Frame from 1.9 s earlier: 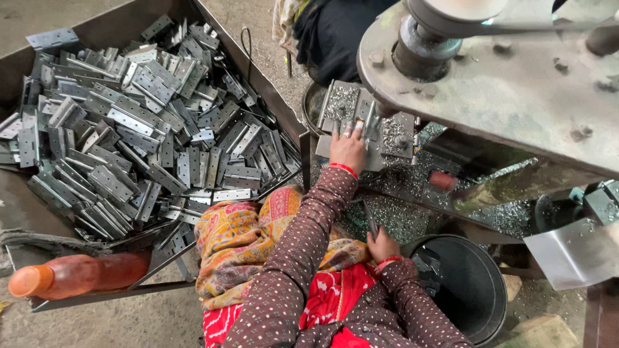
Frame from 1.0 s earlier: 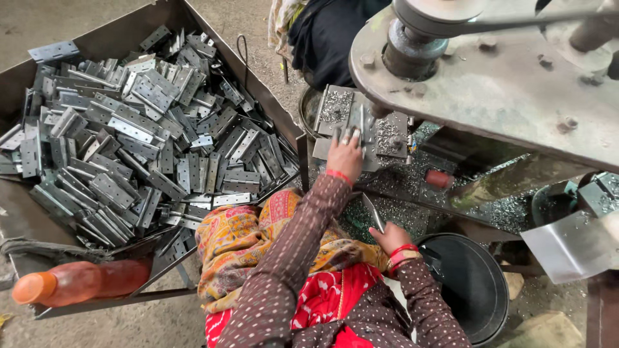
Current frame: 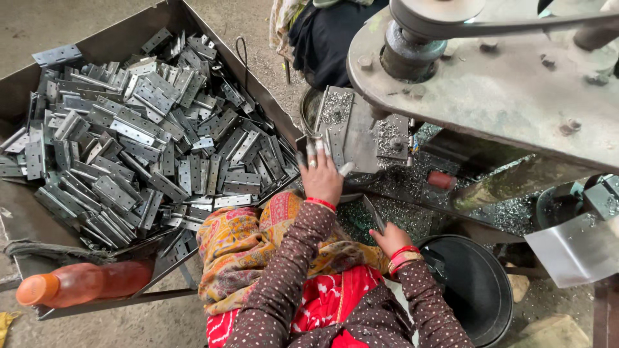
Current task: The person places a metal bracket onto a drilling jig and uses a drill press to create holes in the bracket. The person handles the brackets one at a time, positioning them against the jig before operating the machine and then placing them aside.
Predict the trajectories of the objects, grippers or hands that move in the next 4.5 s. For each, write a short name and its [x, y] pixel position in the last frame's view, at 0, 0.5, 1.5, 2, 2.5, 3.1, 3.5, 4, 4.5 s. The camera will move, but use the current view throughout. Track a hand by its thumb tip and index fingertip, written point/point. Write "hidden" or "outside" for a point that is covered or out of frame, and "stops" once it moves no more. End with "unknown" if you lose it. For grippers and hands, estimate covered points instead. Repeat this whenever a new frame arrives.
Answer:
steel hinge bracket: [327, 149] [357, 142] [357, 138] [359, 134] [361, 126] [362, 118] [362, 114] [367, 111] [362, 108]
left hand: [348, 162]/[324, 153] [361, 157]/[354, 148] [353, 153]/[351, 150] [354, 156]/[353, 151] [357, 147]/[356, 144] [356, 140]/[356, 138] [357, 148]/[355, 146] [363, 142]/[360, 140] [315, 154]/[317, 139]
right hand: [371, 232]/[385, 233] [368, 232]/[382, 234] [370, 229]/[383, 231] [366, 231]/[376, 229] [367, 235]/[377, 236] [366, 233]/[375, 235] [372, 230]/[387, 231] [370, 231]/[381, 233] [359, 233]/[370, 233]

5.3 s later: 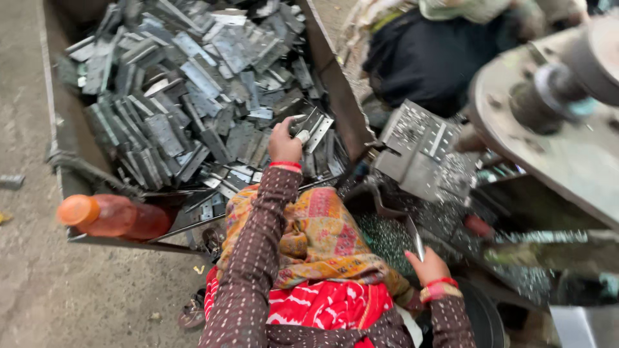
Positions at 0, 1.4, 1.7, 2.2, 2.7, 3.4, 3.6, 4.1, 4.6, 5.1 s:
steel hinge bracket: [315, 131] [431, 165] [431, 156] [433, 151] [437, 145] [439, 140] [429, 174] [442, 179] [424, 179] [430, 164]
metal drill press lever handle: [416, 239] [403, 248] [407, 241] [410, 240] [404, 246] [408, 242] [410, 239] [412, 243] [410, 240] [407, 246]
left hand: [305, 134]/[299, 118] [425, 183]/[423, 175] [427, 171]/[425, 166] [426, 169]/[423, 168] [424, 171]/[422, 170] [428, 169]/[425, 170] [419, 204]/[422, 194] [442, 202]/[443, 195] [423, 197]/[416, 181] [425, 181]/[420, 176]
right hand: [407, 252]/[419, 252] [397, 257]/[405, 258] [401, 255]/[411, 259] [404, 256]/[415, 261] [400, 254]/[410, 257] [401, 257]/[413, 259] [403, 253]/[416, 258] [405, 254]/[417, 258] [403, 255]/[415, 259] [402, 253]/[411, 256]

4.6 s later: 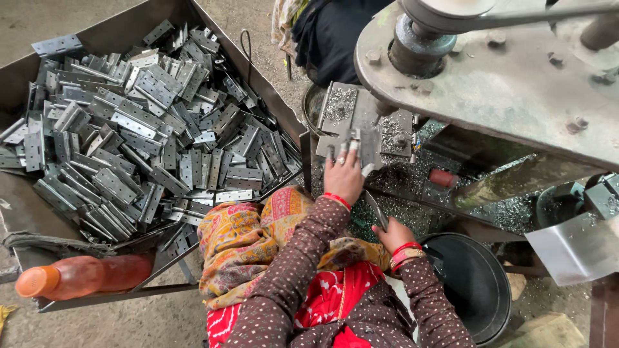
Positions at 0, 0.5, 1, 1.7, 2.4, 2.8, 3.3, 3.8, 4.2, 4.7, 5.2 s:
steel hinge bracket: [363, 150] [367, 134] [365, 134] [366, 124] [366, 118] [368, 114] [364, 107] [365, 109] [371, 107] [366, 103] [366, 103]
steel hinge bracket: [244, 179] [244, 179] [244, 179] [244, 179] [244, 179] [244, 179] [244, 179] [244, 179] [244, 179] [244, 179] [240, 158]
left hand: [363, 166]/[354, 154] [363, 151]/[359, 148] [363, 151]/[359, 147] [363, 145]/[361, 140] [359, 145]/[358, 145] [362, 144]/[361, 144] [360, 137]/[359, 136] [360, 142]/[359, 142] [367, 144]/[367, 143] [264, 165]/[267, 154] [249, 174]/[252, 168]

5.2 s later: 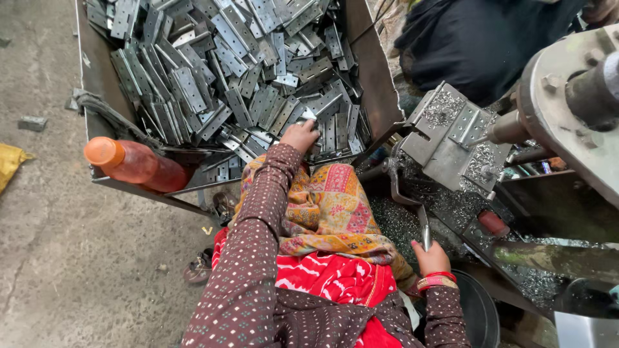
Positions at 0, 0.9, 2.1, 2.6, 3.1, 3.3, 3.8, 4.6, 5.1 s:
steel hinge bracket: [308, 120] [427, 151] [448, 148] [447, 150] [447, 145] [450, 140] [457, 136] [457, 130] [442, 172]
metal drill press lever handle: [425, 229] [414, 229] [408, 231] [406, 233] [412, 229] [403, 231] [412, 233] [405, 235] [418, 229]
left hand: [310, 140]/[315, 135] [435, 183]/[429, 155] [438, 169]/[436, 162] [439, 168]/[437, 161] [441, 164]/[440, 159] [442, 162]/[440, 157] [447, 159]/[445, 155] [447, 159]/[444, 157] [439, 197]/[443, 186]
right hand: [414, 242]/[423, 252] [404, 244]/[414, 250] [402, 243]/[410, 247] [398, 241]/[407, 243] [403, 244]/[413, 250] [397, 242]/[404, 246] [404, 245]/[413, 249] [400, 240]/[407, 243] [411, 240]/[421, 246]

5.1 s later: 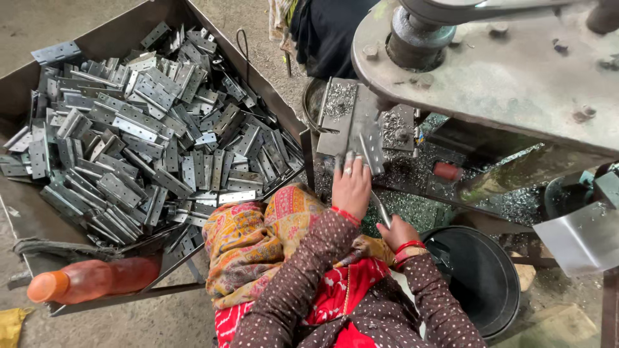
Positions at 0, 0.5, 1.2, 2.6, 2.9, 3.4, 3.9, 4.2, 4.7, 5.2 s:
steel hinge bracket: [367, 153] [357, 137] [362, 130] [369, 109] stops
steel hinge bracket: [213, 170] [213, 170] [213, 170] [213, 170] [213, 170] [213, 170] [213, 170] [225, 167] [304, 131] [362, 152]
left hand: [363, 179]/[363, 168] [366, 155]/[366, 145] [364, 147]/[359, 141] [364, 141]/[362, 138] [362, 145]/[361, 144] [365, 147]/[364, 142] [234, 174]/[208, 163] [234, 171]/[229, 164] [305, 152]/[305, 136] [369, 175]/[357, 157]

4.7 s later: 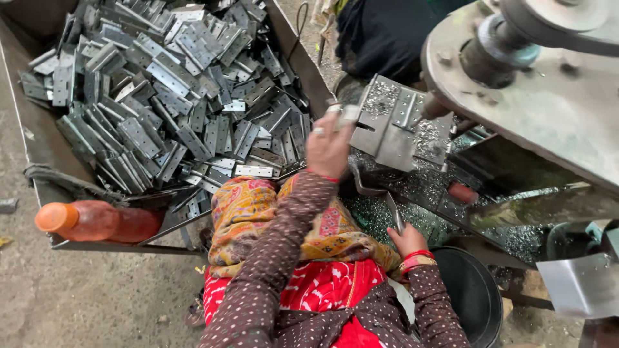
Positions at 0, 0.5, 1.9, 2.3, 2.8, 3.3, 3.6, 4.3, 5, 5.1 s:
steel hinge bracket: [343, 116] [393, 149] [403, 129] [402, 118] [407, 108] [410, 107] [411, 106] [410, 172] [380, 141] [403, 146]
left hand: [341, 137]/[345, 121] [398, 172]/[389, 153] [397, 150]/[395, 147] [396, 140]/[395, 139] [399, 138]/[397, 139] [401, 138]/[396, 144] [402, 136]/[399, 138] [405, 187]/[408, 179] [393, 167]/[389, 149] [400, 170]/[398, 158]

